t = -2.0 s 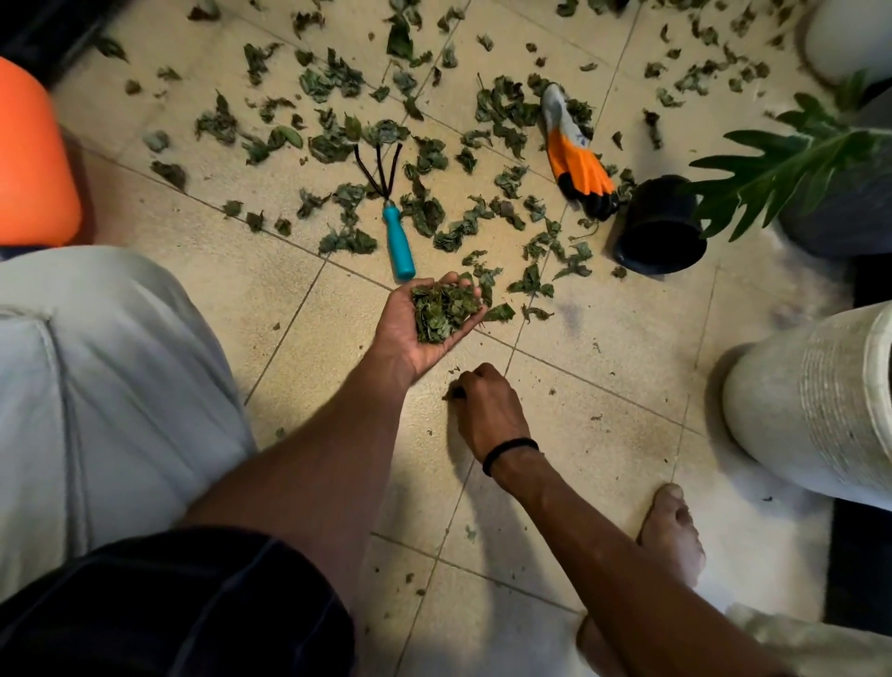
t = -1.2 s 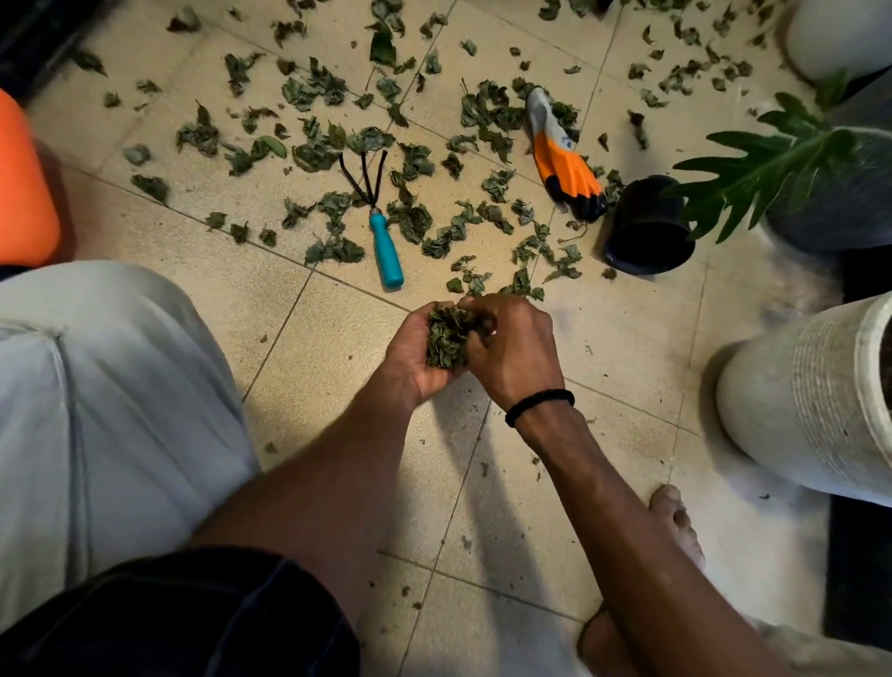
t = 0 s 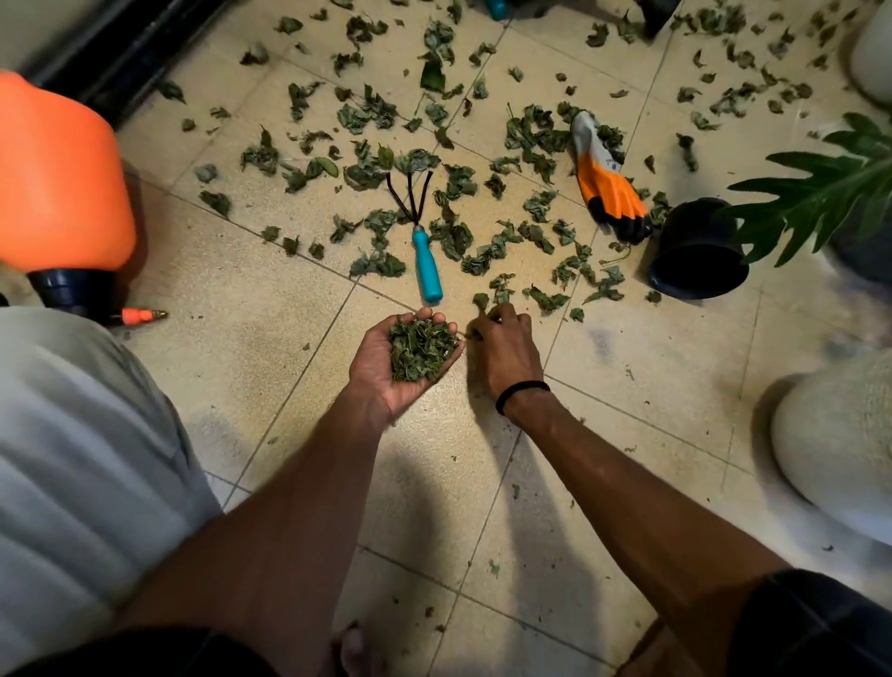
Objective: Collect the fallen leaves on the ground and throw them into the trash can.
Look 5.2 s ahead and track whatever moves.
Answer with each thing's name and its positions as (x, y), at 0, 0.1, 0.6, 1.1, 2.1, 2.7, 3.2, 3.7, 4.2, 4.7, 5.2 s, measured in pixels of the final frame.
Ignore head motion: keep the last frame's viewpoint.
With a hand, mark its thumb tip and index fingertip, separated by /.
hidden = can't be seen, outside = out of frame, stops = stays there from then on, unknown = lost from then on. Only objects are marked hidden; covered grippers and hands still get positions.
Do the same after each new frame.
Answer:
small black plastic pot: (698, 250) (698, 250) (698, 250) (698, 250) (698, 250) (698, 250) (698, 250) (698, 250) (698, 250) (698, 250) (677, 256)
handful of dry green leaves: (421, 349) (423, 348) (442, 319) (510, 317) outside outside outside outside outside hidden hidden
left hand: (420, 321)/(435, 313) (420, 321)/(435, 314) (442, 297)/(459, 284) (547, 197)/(600, 157) unknown
right hand: (489, 340)/(479, 332) (497, 348)/(487, 342) (561, 277)/(549, 288) (683, 136)/(689, 188) unknown

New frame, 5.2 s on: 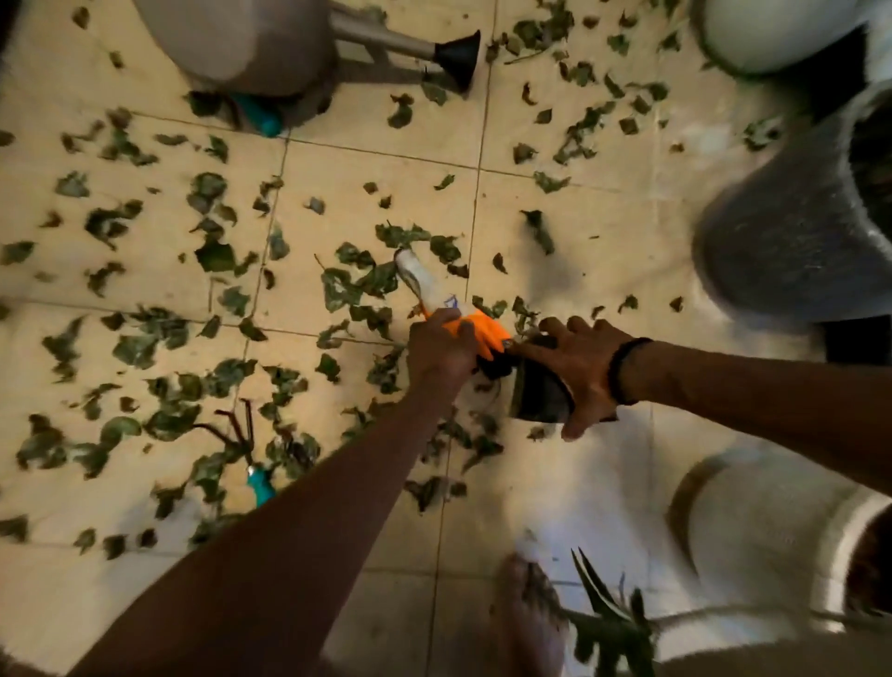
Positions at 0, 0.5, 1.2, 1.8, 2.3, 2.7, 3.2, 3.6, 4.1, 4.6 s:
orange and grey gardening glove: (460, 318) (602, 369) (630, 433) stops
small black plastic pot: (548, 384) (685, 427) (695, 435) stops
hand rake with teal handle: (255, 472) (255, 472) (255, 472) (255, 472) (255, 472) (255, 472) (255, 472) (255, 472) (255, 472) (244, 499)
left hand: (463, 318)/(461, 312) (608, 325)/(600, 350) (525, 381)/(528, 343) (460, 338)/(452, 305) (388, 314)/(360, 281) (367, 283)/(342, 256) (361, 228)/(357, 212) (387, 247)/(395, 221) (260, 360)/(263, 351) (178, 440)/(184, 449)
right hand: (559, 442)/(507, 342) (695, 471)/(629, 376) (663, 321)/(689, 308) (524, 329)/(526, 315) (536, 238)/(544, 220) (478, 252)/(469, 246) (451, 202)/(445, 182) (395, 243)/(392, 240) (274, 408)/(298, 404) (258, 515)/(267, 471)

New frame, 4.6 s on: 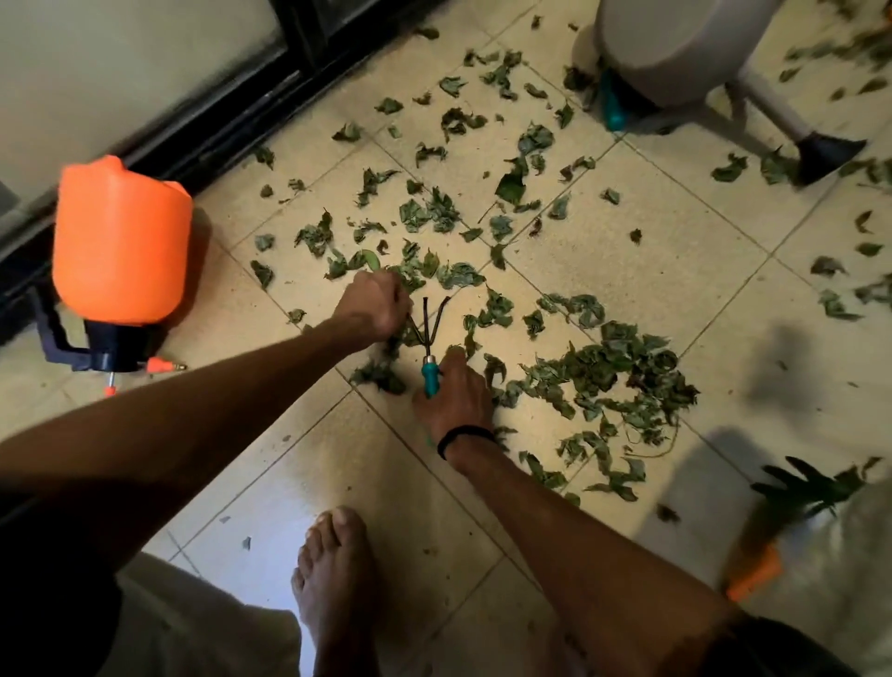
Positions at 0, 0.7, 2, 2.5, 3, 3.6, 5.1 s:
hand rake with teal handle: (431, 366) (766, 367) (757, 408) stops
handful of dry green leaves: (624, 370) (624, 370) (601, 361) (600, 322) (582, 323) (547, 329) (552, 329)
left hand: (407, 293)/(403, 303) (572, 313)/(567, 290) (596, 320)/(616, 313) (607, 290)/(627, 316) (587, 292)/(611, 309) (554, 295)/(573, 312) (548, 290)/(566, 304)
right hand: (418, 388)/(443, 363) (745, 382)/(768, 389) (611, 349)/(621, 344) (584, 319)/(599, 298) (673, 356)/(684, 361) (565, 404)/(624, 380) (609, 401)/(613, 387)

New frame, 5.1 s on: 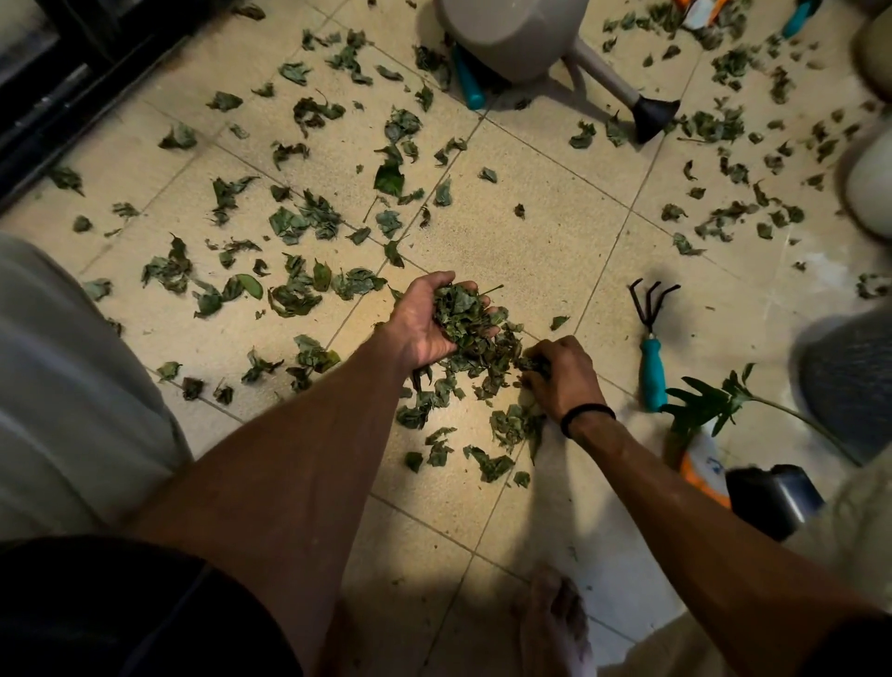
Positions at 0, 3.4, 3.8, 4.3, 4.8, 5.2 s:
handful of dry green leaves: (467, 318) outside stops

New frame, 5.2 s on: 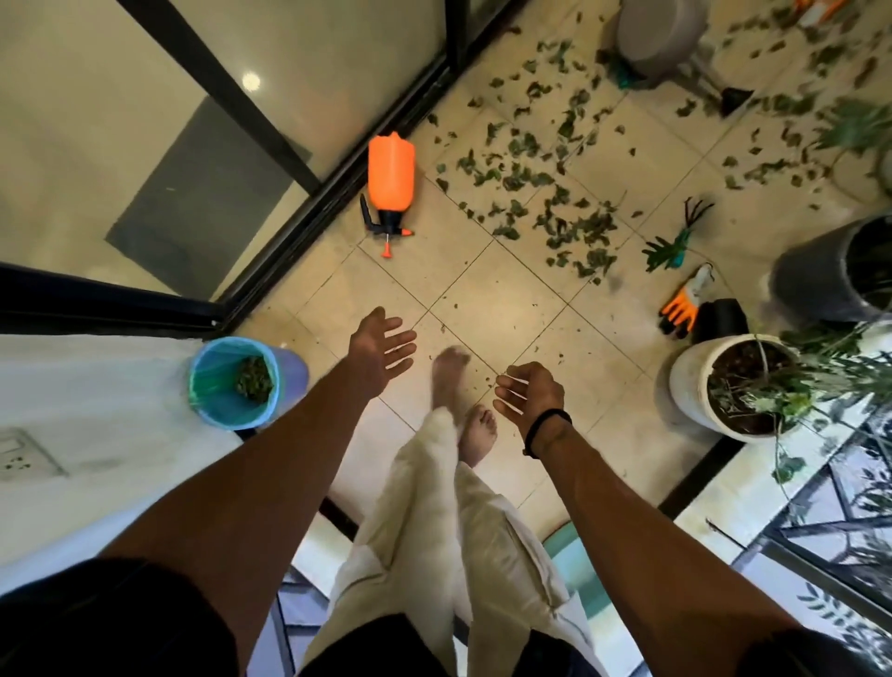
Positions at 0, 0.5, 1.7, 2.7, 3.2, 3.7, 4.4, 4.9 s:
handful of dry green leaves: hidden hidden hidden (552, 235) (555, 235) (551, 228) (529, 226) (546, 219)
left hand: (385, 311)/(406, 324) (472, 296)/(489, 314) (544, 288)/(543, 299) (559, 229)/(560, 233) (559, 224)/(565, 234) (555, 216)/(564, 223) (534, 217)/(540, 217) (550, 204)/(561, 212)
right hand: (514, 376)/(505, 375) (580, 355)/(567, 357) (547, 300)/(556, 299) (584, 271)/(598, 253) (579, 237)/(585, 237) (600, 247)/(606, 248) (550, 253)/(554, 250) (555, 214)/(560, 210)

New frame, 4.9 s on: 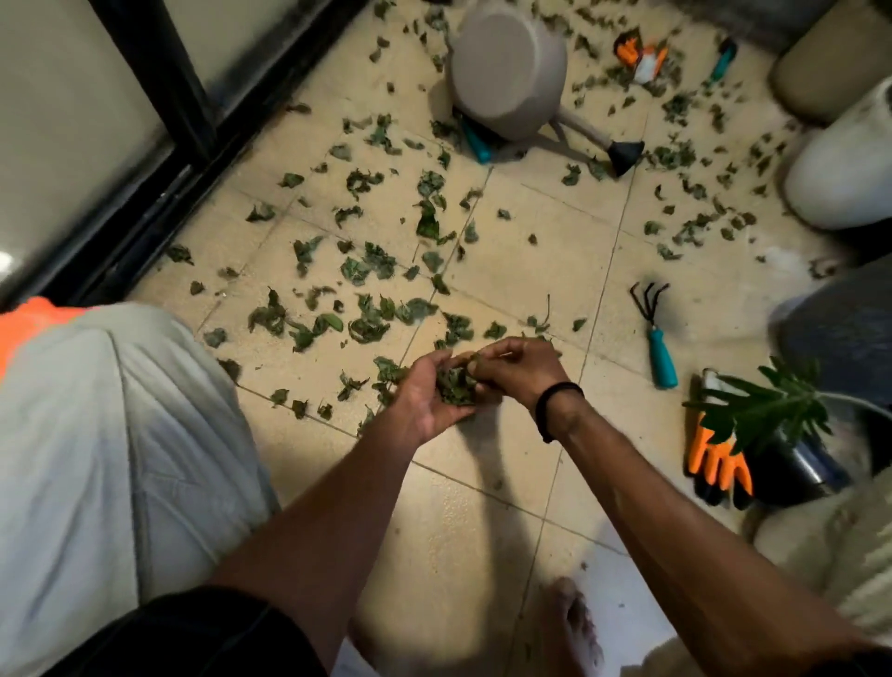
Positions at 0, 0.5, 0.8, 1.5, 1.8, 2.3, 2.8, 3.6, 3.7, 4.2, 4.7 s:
handful of dry green leaves: (454, 384) (435, 289) (419, 318) (425, 300) (451, 279) (427, 262) (450, 270) (430, 292) (432, 289) (425, 274) (442, 271)
left hand: (452, 355)/(478, 363) (434, 262)/(454, 258) (415, 298)/(434, 292) (415, 275)/(438, 271) (442, 257)/(479, 255) (429, 242)/(458, 235) (444, 236)/(469, 224) (422, 268)/(447, 256) (423, 265)/(448, 253) (410, 251)/(436, 236) (433, 266)/(460, 265)
right hand: (470, 374)/(479, 365) (512, 254)/(510, 260) (450, 422)/(475, 363) (471, 332)/(477, 328) (449, 279)/(453, 271) (443, 224)/(438, 206) (497, 203)/(482, 189) (526, 382)/(519, 366) (526, 389)/(517, 378) (507, 271)/(520, 260) (426, 270)/(436, 238)

